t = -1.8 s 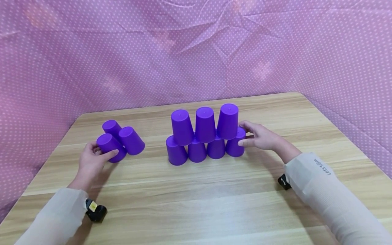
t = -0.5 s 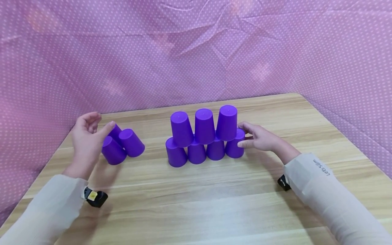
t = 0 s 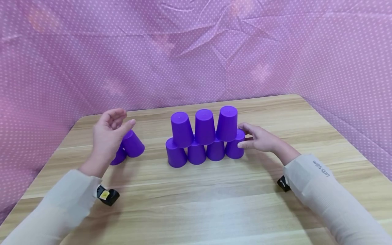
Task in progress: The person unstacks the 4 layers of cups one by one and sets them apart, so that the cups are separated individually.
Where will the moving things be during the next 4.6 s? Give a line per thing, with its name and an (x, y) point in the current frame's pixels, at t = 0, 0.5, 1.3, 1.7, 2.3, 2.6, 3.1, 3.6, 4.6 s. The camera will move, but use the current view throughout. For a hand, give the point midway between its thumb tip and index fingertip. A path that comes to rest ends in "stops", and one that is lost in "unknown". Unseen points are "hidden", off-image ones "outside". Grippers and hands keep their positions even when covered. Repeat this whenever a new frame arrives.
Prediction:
purple plastic cup: (183, 130) (183, 130) (183, 130) (182, 129) (182, 128) (182, 128) (182, 129) (178, 126) (136, 121)
left hand: (128, 117) (146, 118) (168, 122) (176, 125) (179, 128) (179, 129) (179, 129) (175, 127) (135, 122)

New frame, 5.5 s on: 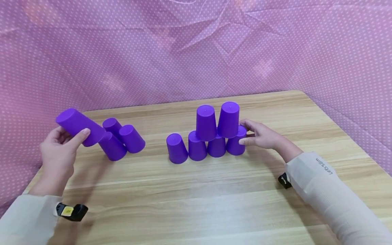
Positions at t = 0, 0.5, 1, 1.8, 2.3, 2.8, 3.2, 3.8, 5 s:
purple plastic cup: (80, 127) (71, 137) (80, 144) (91, 148) (92, 149) stops
left hand: (80, 127) (70, 136) (80, 144) (88, 147) (91, 149) (92, 148) (92, 148) (82, 141) (91, 115)

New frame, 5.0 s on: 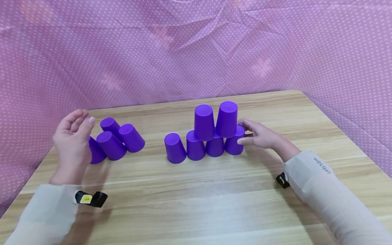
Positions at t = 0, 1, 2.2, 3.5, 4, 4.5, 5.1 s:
purple plastic cup: (204, 122) (204, 122) (204, 122) (205, 122) (205, 122) (200, 120) (194, 119)
left hand: (87, 115) (135, 108) (188, 117) (203, 122) (202, 122) (197, 120) (190, 118)

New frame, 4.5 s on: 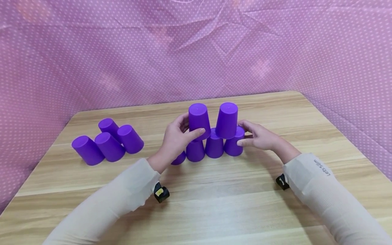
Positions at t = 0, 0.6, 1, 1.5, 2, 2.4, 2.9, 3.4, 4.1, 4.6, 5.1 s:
purple plastic cup: (200, 121) (193, 120) (185, 120) (171, 120) (159, 122) (150, 124) (142, 128) (139, 136) (138, 145) (136, 148) (134, 149)
left hand: (196, 121) (189, 119) (181, 119) (168, 120) (157, 122) (148, 124) (140, 128) (137, 135) (135, 144) (132, 147) (130, 148)

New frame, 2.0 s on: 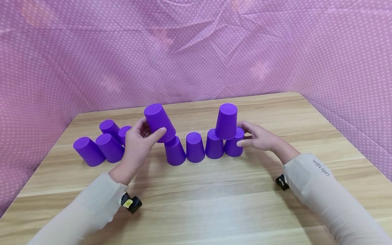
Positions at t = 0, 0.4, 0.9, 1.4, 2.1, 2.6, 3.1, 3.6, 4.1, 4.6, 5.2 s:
purple plastic cup: (160, 122) (150, 125) (142, 129) (140, 136) (139, 146) (137, 148) (135, 150) (133, 150) stops
left hand: (157, 122) (148, 124) (141, 129) (138, 136) (135, 145) (133, 148) (131, 148) (127, 149) (124, 149) (124, 149) (122, 145)

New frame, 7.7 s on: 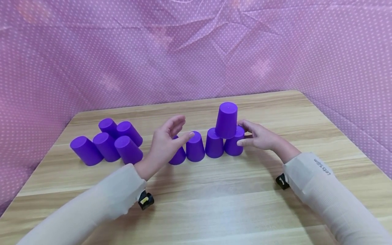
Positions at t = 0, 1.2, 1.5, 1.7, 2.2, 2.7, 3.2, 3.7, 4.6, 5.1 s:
purple plastic cup: (227, 120) (227, 120) (227, 120) (227, 120) (228, 120) (228, 120) (226, 120) (220, 119) (206, 120) (187, 119)
left hand: (187, 125) (217, 121) (222, 120) (225, 120) (225, 120) (225, 120) (223, 120) (217, 120) (202, 122) (184, 120)

